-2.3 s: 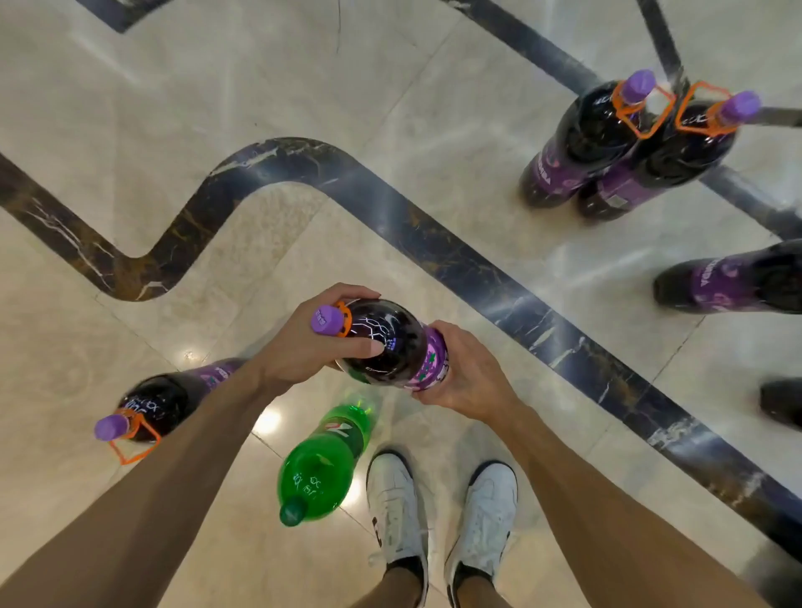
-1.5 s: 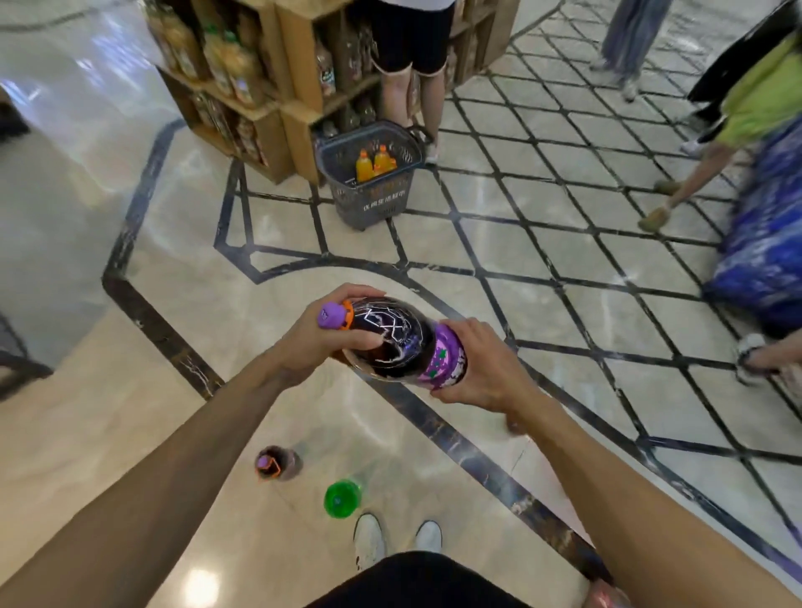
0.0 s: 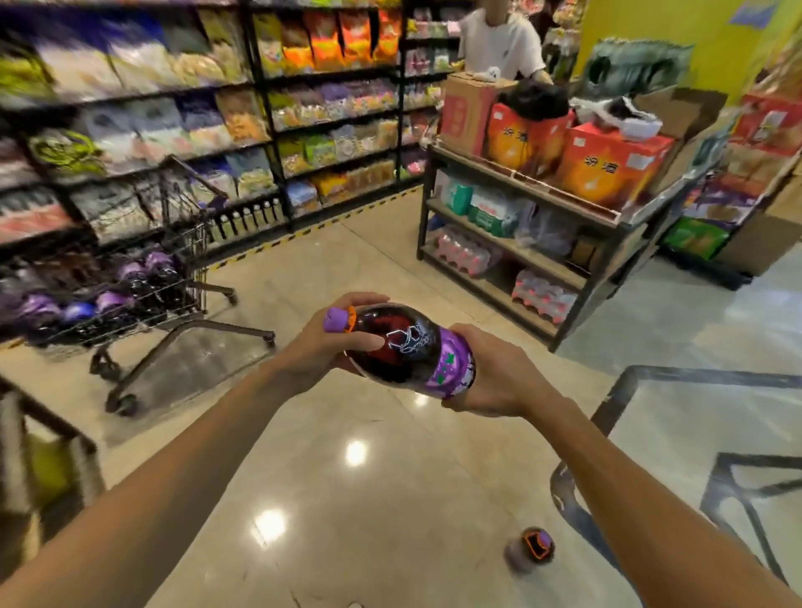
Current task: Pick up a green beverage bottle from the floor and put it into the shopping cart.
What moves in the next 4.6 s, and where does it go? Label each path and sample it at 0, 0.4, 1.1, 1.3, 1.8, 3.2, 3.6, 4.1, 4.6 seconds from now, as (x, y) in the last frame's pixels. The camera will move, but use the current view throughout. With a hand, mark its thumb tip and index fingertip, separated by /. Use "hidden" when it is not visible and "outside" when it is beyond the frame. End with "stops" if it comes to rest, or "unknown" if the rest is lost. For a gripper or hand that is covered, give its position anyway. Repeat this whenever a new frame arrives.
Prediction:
purple-label soda bottle: (407, 350) (262, 292) (196, 227) (166, 215) (99, 174) outside (23, 196) (66, 256) (89, 279)
left hand: (382, 347)/(385, 303) (240, 291)/(243, 257) (179, 232)/(163, 211) (149, 218)/(133, 200) (80, 170)/(68, 163) outside outside/(1, 183) (51, 232)/(47, 236) (84, 265)/(80, 265)
right hand: (440, 406)/(441, 341) (316, 345)/(311, 291) (241, 264)/(220, 228) (214, 250)/(192, 219) (152, 211)/(133, 184) (30, 179)/(25, 166) (41, 216)/(50, 211) (57, 263)/(79, 262) (78, 279)/(96, 274)

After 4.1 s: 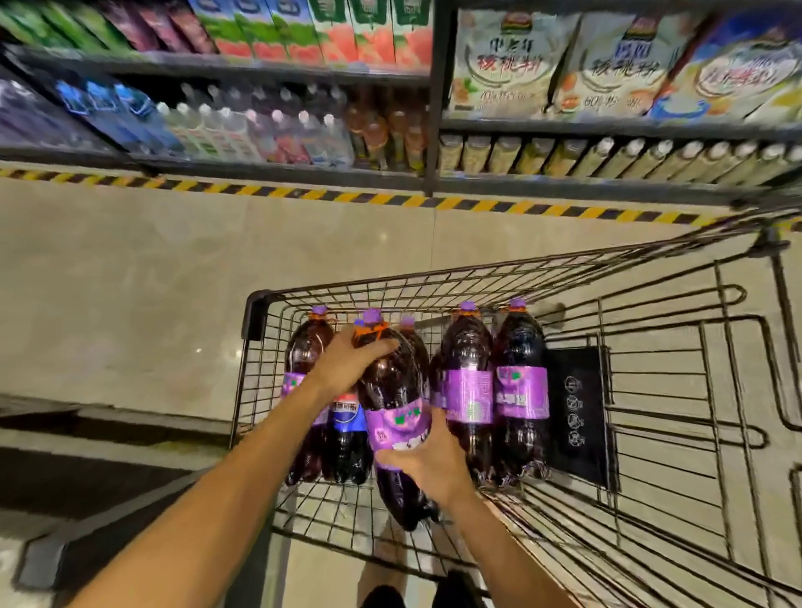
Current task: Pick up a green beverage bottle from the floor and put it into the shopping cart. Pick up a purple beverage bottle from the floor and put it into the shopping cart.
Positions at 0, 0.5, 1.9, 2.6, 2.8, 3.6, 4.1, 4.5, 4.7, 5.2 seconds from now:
purple-label soda bottle: (396, 416) (406, 396) (389, 536) hidden hidden hidden hidden hidden hidden hidden
left hand: (402, 342)/(388, 337) (416, 352)/(409, 332) (495, 512)/(551, 427) outside unknown
right hand: (373, 460)/(411, 416) (390, 420)/(423, 399) (615, 594)/(660, 557) unknown

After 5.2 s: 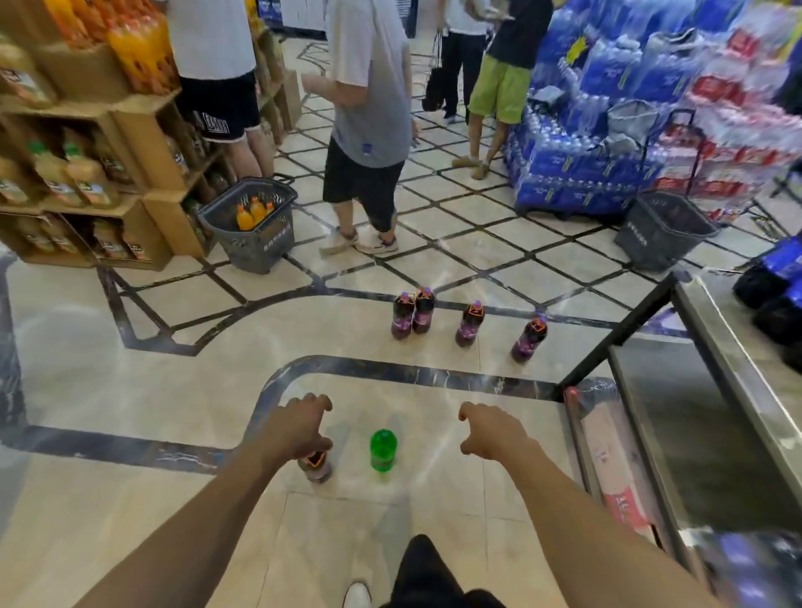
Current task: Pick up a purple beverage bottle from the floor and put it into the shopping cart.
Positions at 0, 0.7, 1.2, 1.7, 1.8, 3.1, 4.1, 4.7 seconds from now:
green soda bottle: (382, 450) (382, 450) (382, 450) (385, 447) (377, 442) (401, 332) (576, 401) outside
left hand: (335, 442)/(328, 404) (366, 407)/(361, 386) (361, 434)/(358, 420) (395, 436)/(387, 423) (388, 426)/(380, 416) (402, 295)/(400, 285) (569, 340)/(609, 337) outside
right hand: (464, 444)/(462, 414) (433, 409)/(432, 393) (408, 443)/(411, 431) (392, 453)/(397, 436) (389, 454)/(394, 433) (415, 340)/(425, 314) (548, 429)/(625, 411) outside

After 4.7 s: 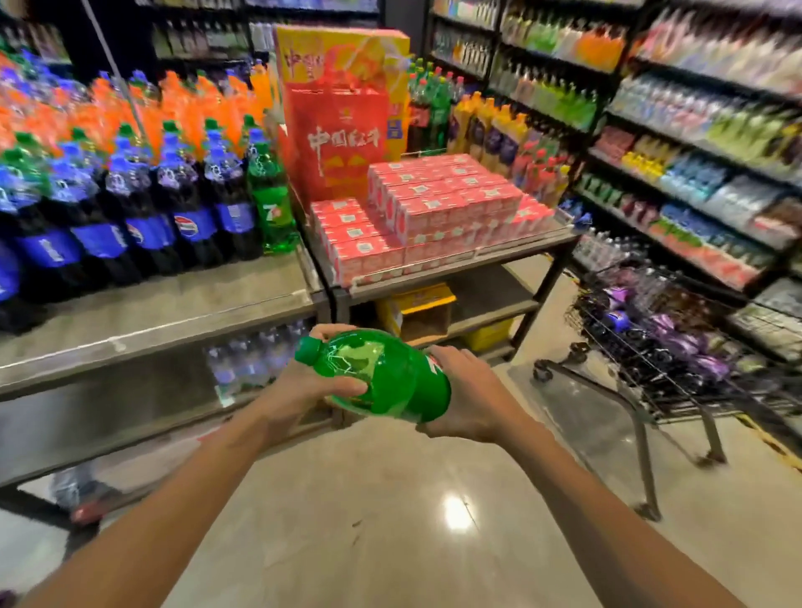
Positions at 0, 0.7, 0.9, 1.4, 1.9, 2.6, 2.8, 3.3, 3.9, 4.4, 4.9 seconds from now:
green soda bottle: (380, 375) (528, 295) (550, 282) (616, 248) (646, 213) (692, 209) (696, 215) (667, 274) (636, 308) (632, 317) (632, 319)
left hand: (365, 394)/(356, 338) (518, 283)/(523, 260) (544, 263)/(547, 249) (619, 224)/(618, 219) (650, 182)/(648, 188) (703, 176)/(703, 183) (710, 183)/(712, 186) (691, 244)/(689, 244) (676, 288)/(668, 285) (662, 297)/(660, 295) (668, 270)/(674, 267)
right hand: (415, 431)/(418, 357) (543, 342)/(561, 300) (561, 325)/(583, 289) (625, 284)/(643, 263) (653, 239)/(671, 227) (690, 229)/(709, 220) (693, 229)/(714, 221) (661, 264)/(681, 274) (634, 285)/(645, 303) (649, 300)/(660, 304) (684, 284)/(691, 286)

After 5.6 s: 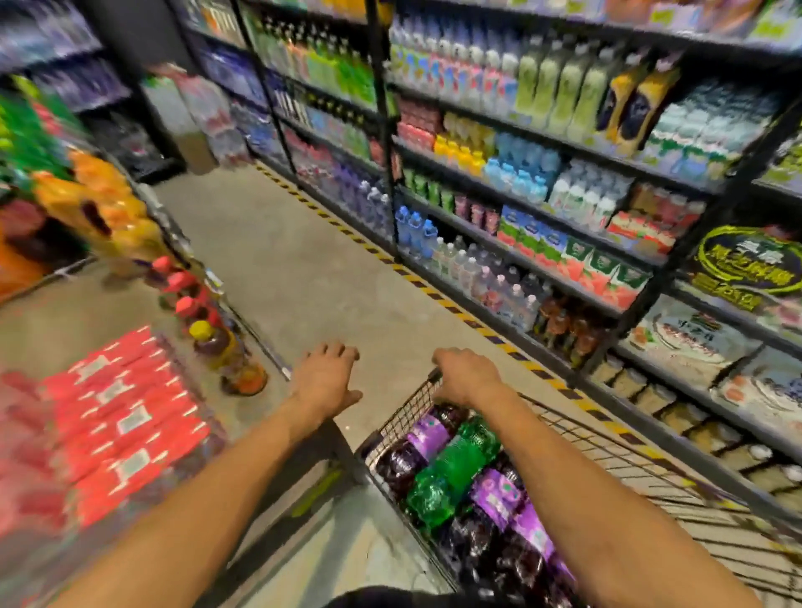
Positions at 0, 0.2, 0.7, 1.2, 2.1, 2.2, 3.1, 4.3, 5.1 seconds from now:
left hand: (366, 391)/(359, 351) (277, 421)/(256, 383) outside outside unknown
right hand: (435, 392)/(439, 361) (364, 403)/(365, 363) (73, 606)/(53, 553) outside unknown

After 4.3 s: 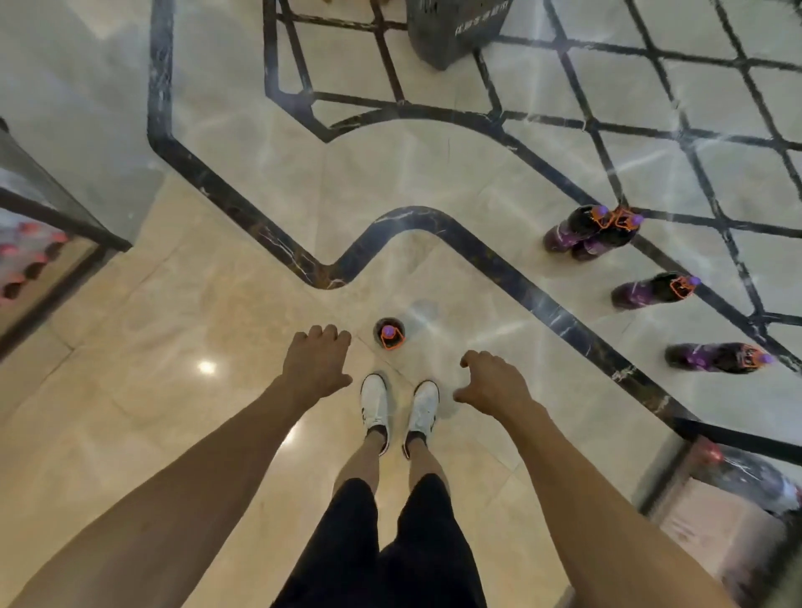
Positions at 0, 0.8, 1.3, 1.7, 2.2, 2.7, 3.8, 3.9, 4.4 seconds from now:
purple-label soda bottle: (390, 333) (390, 339) (358, 336) (349, 338) (348, 292) (263, 245) outside outside outside
left hand: (353, 377)/(341, 338) (405, 337)/(393, 314) (365, 318)/(359, 303) (352, 314)/(350, 300) (301, 265)/(303, 235) (80, 272)/(79, 184) unknown
right hand: (451, 393)/(466, 365) (402, 352)/(411, 334) (376, 344)/(382, 317) (368, 345)/(370, 326) (364, 306)/(366, 272) (313, 304)/(277, 212) outside unknown

